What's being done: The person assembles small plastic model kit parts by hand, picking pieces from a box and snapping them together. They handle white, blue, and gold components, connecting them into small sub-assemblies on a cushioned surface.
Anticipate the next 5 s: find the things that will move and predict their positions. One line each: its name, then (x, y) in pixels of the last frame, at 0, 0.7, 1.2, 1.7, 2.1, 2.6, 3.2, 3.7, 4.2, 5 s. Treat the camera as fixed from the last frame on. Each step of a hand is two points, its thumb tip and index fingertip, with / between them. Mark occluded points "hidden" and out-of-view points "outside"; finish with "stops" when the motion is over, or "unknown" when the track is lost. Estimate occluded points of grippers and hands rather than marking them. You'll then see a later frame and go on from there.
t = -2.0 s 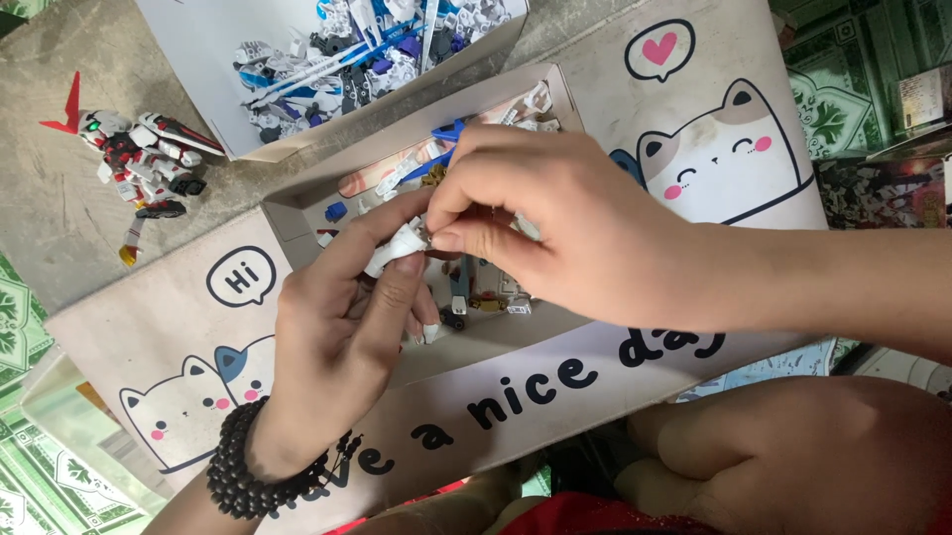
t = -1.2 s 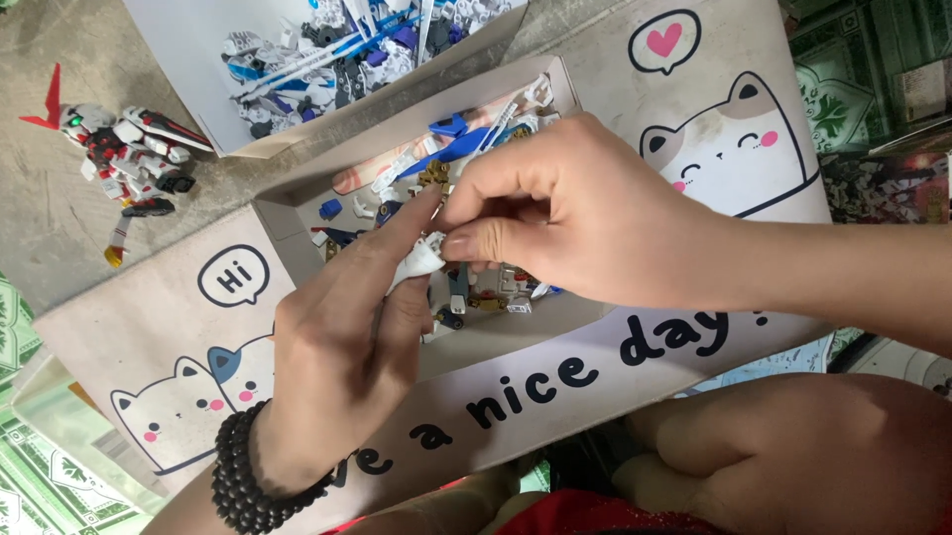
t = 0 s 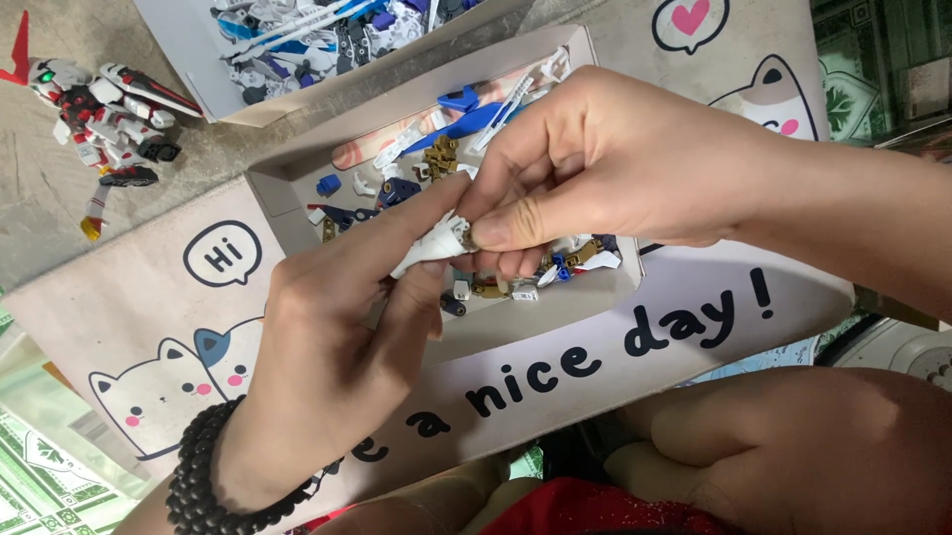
white tapered armor part with grey joint: (437, 242) (417, 216) (411, 218) (408, 216) (409, 218) (410, 219) (409, 220) (401, 211) (400, 205) (396, 202)
left hand: (427, 280)/(456, 189) (428, 248)/(451, 175) (426, 245)/(453, 180) (422, 244)/(449, 172) (420, 247)/(446, 181) (423, 245)/(450, 178) (421, 250)/(445, 183) (418, 234)/(444, 170) (419, 226)/(444, 171) (423, 221)/(452, 162)
right hand: (492, 250)/(475, 254) (467, 199)/(471, 200) (464, 205)/(476, 204) (486, 176)/(469, 198) (474, 206)/(467, 210) (479, 203)/(471, 203) (469, 191)/(461, 193) (459, 196)/(460, 190) (454, 184)/(467, 186) (467, 194)/(432, 183)

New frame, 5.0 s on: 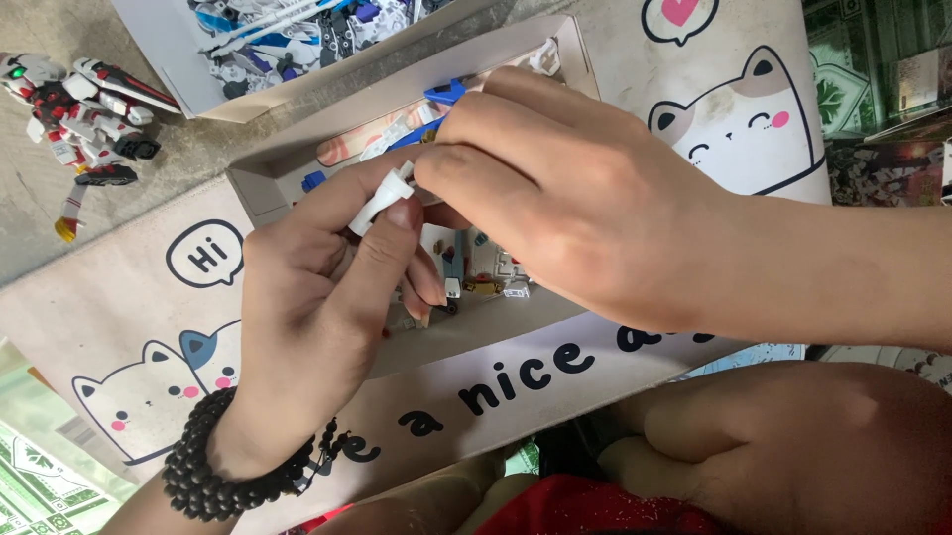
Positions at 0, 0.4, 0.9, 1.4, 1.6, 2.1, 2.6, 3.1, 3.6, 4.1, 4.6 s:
white tapered armor part with grey joint: (384, 199) (384, 201) (392, 204) (383, 212) (383, 217) (400, 219) (398, 220) (407, 227) (407, 223) (434, 225) (463, 242)
left hand: (412, 217)/(441, 158) (408, 219)/(433, 157) (413, 225)/(434, 163) (402, 231)/(434, 175) (404, 237)/(427, 174) (420, 237)/(438, 176) (422, 238)/(439, 171) (424, 251)/(443, 173) (423, 245)/(443, 167) (436, 243)/(463, 193) (475, 272)/(492, 214)
right hand: (456, 190)/(419, 179) (463, 182)/(442, 182) (461, 193)/(445, 191) (457, 193)/(445, 187) (466, 190)/(454, 192) (458, 194)/(471, 185) (482, 202)/(467, 191) (515, 191)/(486, 187) (490, 216)/(474, 202) (465, 136)/(473, 124) (497, 181)/(488, 181)

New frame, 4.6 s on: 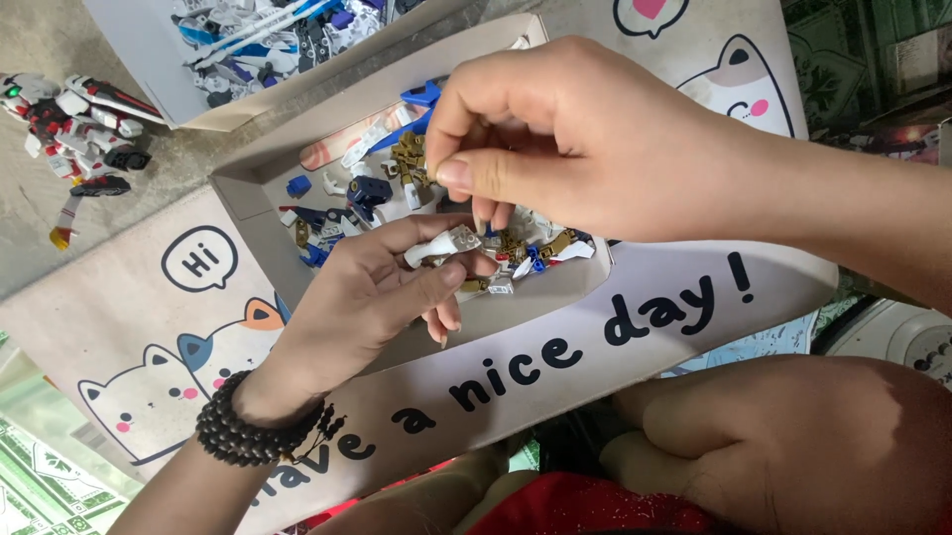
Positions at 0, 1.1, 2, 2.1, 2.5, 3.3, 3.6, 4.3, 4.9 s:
long white model limb piece: hidden hidden (419, 214) (409, 207) (415, 198) (403, 218) (407, 213) (424, 214) (388, 253)
tiny gold connector piece: (433, 178) (442, 217) (429, 224) (426, 217) (420, 205) (427, 189) (428, 186) (421, 219) (416, 246)
left hand: (453, 274)/(473, 216) (426, 240)/(431, 200) (381, 240)/(420, 191) (372, 233)/(410, 176) (402, 232)/(408, 198) (426, 230)/(403, 195) (423, 230)/(406, 193) (428, 243)/(413, 213) (407, 271)/(391, 240)
right hand: (464, 186)/(454, 186) (472, 216)/(465, 222) (458, 232)/(439, 175) (446, 229)/(439, 179) (441, 212)/(432, 148) (446, 215)/(398, 139) (447, 219)/(399, 144) (447, 231)/(439, 198) (440, 245)/(409, 219)

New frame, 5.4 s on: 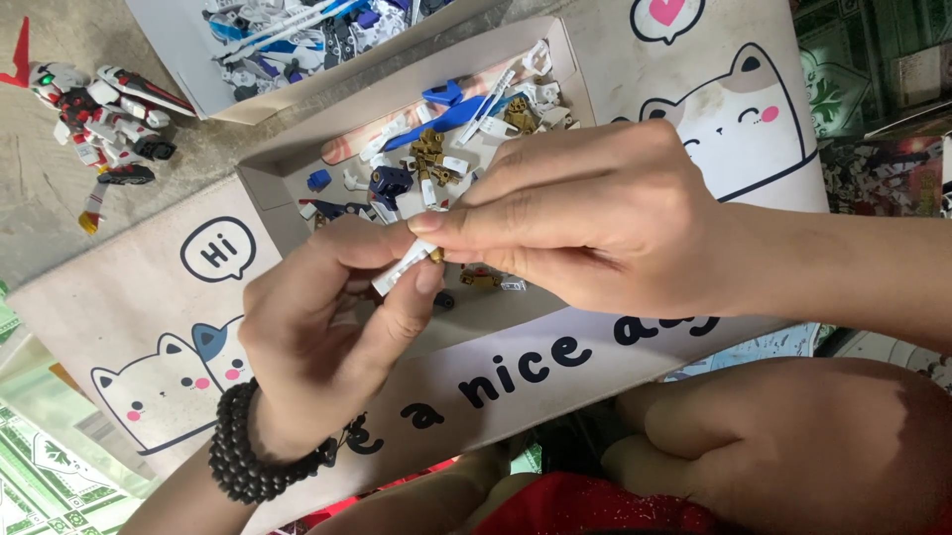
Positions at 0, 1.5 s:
long white model limb piece: (405, 265) (429, 260)
tiny gold connector piece: (436, 256) (444, 273)
right hand: (469, 247)/(430, 233) (465, 269)/(459, 259)

